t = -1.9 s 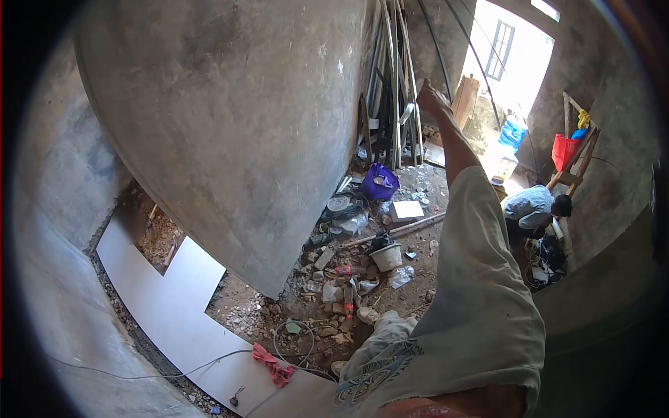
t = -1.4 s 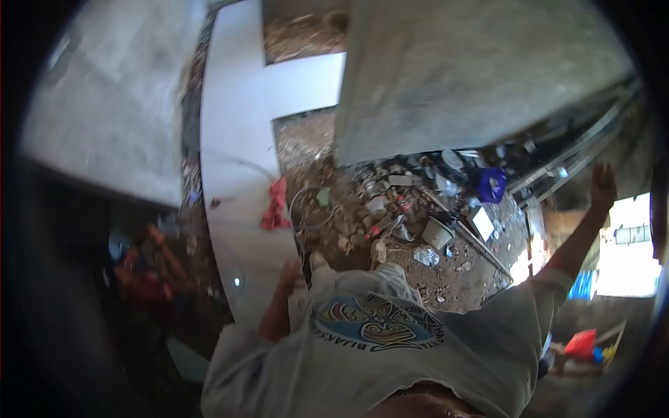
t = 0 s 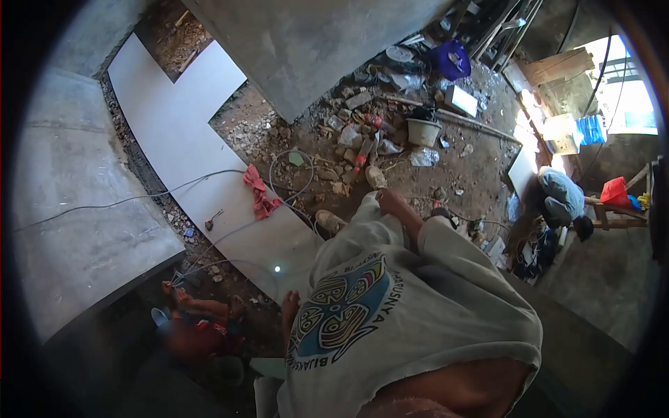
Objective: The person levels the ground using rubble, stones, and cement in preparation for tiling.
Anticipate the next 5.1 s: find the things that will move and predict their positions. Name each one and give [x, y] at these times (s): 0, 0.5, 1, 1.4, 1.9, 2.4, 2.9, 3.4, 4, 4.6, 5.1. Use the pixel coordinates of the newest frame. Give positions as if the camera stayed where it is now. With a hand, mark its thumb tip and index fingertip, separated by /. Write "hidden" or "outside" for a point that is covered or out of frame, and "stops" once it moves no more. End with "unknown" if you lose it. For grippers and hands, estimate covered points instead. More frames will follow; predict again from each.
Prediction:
left hand: [288, 291]/[285, 292] [294, 246]/[291, 241] [284, 280]/[281, 279] [290, 261]/[284, 257] [291, 273]/[286, 273] [303, 284]/[302, 284] [284, 270]/[285, 268] [289, 281]/[291, 280] [286, 276]/[285, 274] stops
right hand: [379, 203]/[377, 202] [386, 217]/[389, 214] [388, 201]/[390, 200] [373, 165]/[358, 159] [400, 202]/[397, 194] [390, 188]/[394, 187] [361, 194]/[362, 191] [364, 196]/[368, 194] [356, 198]/[360, 201] [355, 195]/[356, 199] [351, 198]/[355, 201]

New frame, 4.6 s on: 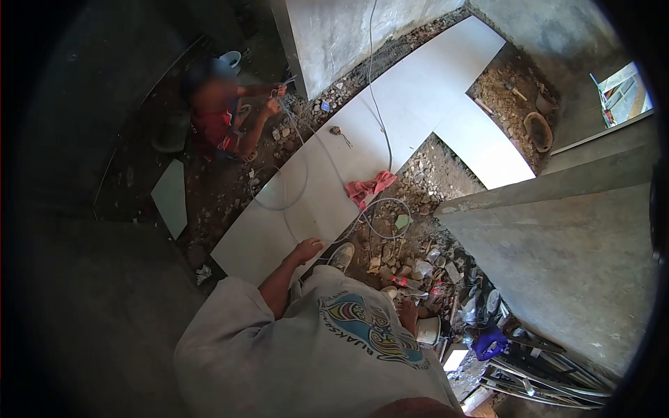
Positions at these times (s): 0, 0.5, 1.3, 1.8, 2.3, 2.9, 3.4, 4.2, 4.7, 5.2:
left hand: [325, 245]/[317, 240] [327, 244]/[320, 238] [324, 243]/[319, 238] [50, 167]/[40, 171] [53, 183]/[62, 182] [267, 252]/[263, 251] [64, 176]/[52, 178] unknown
right hand: [406, 300]/[400, 300] [406, 298]/[401, 300] [396, 303]/[395, 300] [392, 288]/[393, 287] [396, 276]/[396, 278] [408, 300]/[407, 300] [393, 284]/[393, 277] [384, 266]/[384, 259] [395, 285]/[395, 277] [411, 321]/[410, 318]

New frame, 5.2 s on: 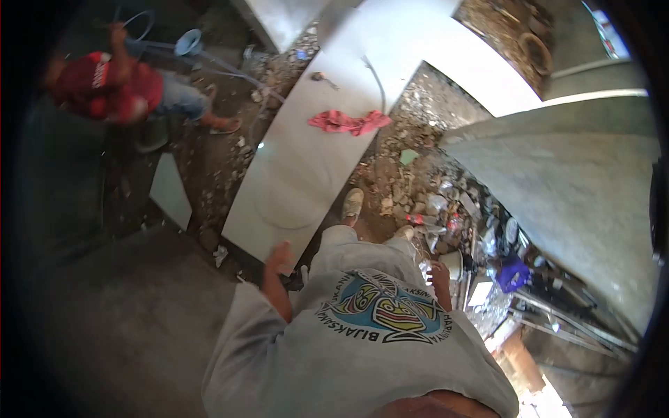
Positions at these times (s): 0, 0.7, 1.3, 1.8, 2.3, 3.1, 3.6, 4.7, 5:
left hand: [290, 253]/[290, 246] [290, 186]/[288, 184] [311, 205]/[305, 196] [334, 213]/[329, 204] [320, 208]/[314, 199] [332, 209]/[327, 200] [329, 211]/[325, 201] [351, 142]/[340, 142] [398, 80]/[388, 82]
right hand: [431, 268]/[429, 264] [421, 253]/[419, 250] [419, 264]/[418, 259] [412, 263]/[415, 260] [419, 259]/[419, 256] [415, 263]/[416, 258] [414, 264]/[414, 259] [445, 177]/[445, 178] [477, 106]/[475, 103]

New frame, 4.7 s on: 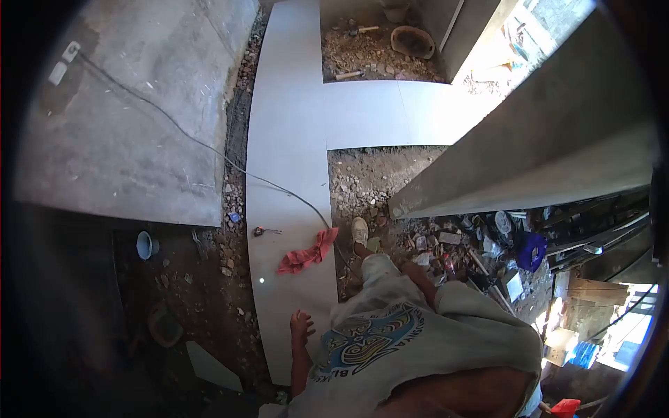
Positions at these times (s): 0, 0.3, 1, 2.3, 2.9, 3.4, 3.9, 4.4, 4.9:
left hand: [305, 313]/[299, 311] [303, 242]/[299, 242] [308, 113]/[304, 117] [335, 101]/[330, 107] [305, 72]/[301, 78] [332, 5]/[328, 12] [329, 9]/[327, 15] outside outside
right hand: [401, 270]/[402, 267] [382, 202]/[379, 198] [412, 142]/[412, 140] [436, 128]/[436, 129] [417, 102]/[416, 104] [408, 53]/[407, 55] [403, 15]/[403, 16] outside outside

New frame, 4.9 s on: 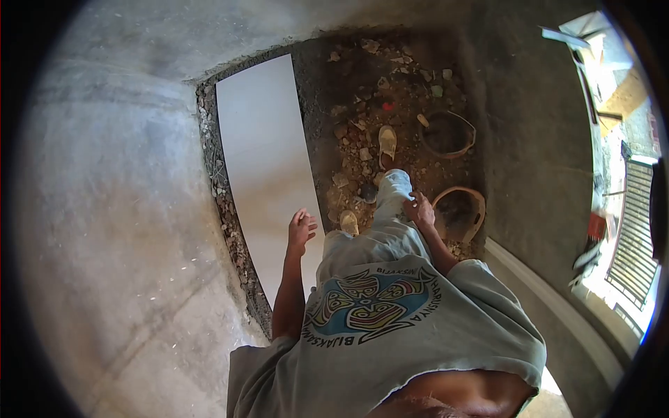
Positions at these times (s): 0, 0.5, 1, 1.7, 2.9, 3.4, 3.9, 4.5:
thin piece of string: hidden hidden hidden [367, 75] [319, 20] [262, 21] [273, 8] outside
left hand: [305, 213]/[304, 209] [342, 110]/[338, 110] [351, 112]/[348, 113] [364, 77]/[365, 80] outside outside outside outside
right hand: [407, 202]/[413, 195] [401, 152]/[406, 145] [395, 144]/[396, 139] [392, 149]/[396, 145] [271, 21]/[277, 29] [277, 29]/[278, 36] [312, 24]/[311, 28] [400, 22]/[397, 23]

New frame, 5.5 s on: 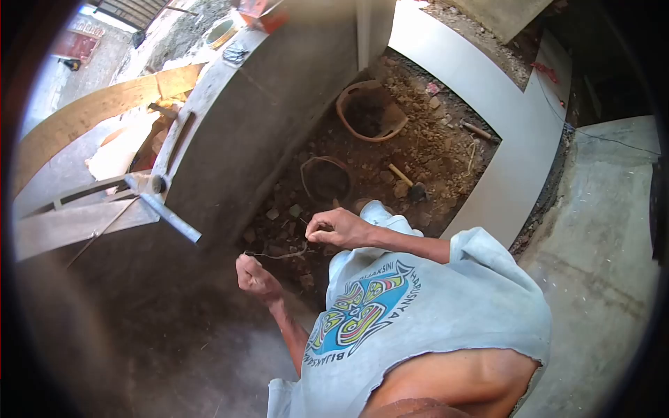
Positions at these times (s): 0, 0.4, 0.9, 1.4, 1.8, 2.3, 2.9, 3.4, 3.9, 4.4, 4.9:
thin piece of string: [280, 254] [254, 306] [174, 300] hidden hidden hidden hidden hidden hidden hidden hidden
mortar bucket with wire handle and trowel: [326, 180] [326, 180] [326, 180] [326, 180] [326, 180] [326, 180] [326, 180] [326, 180] [326, 180] [329, 180] [355, 170]
left hand: [242, 259]/[256, 267] [186, 292]/[200, 292] [153, 301]/[173, 303] unknown
right hand: [313, 241]/[312, 238] [281, 307]/[280, 305] [330, 232]/[327, 223] [415, 228]/[415, 225] [382, 246]/[385, 246] [373, 246]/[375, 248] [364, 241]/[369, 244] [359, 248]/[362, 250] [372, 253]/[384, 248] [391, 261]/[400, 258] [401, 256]/[411, 255]

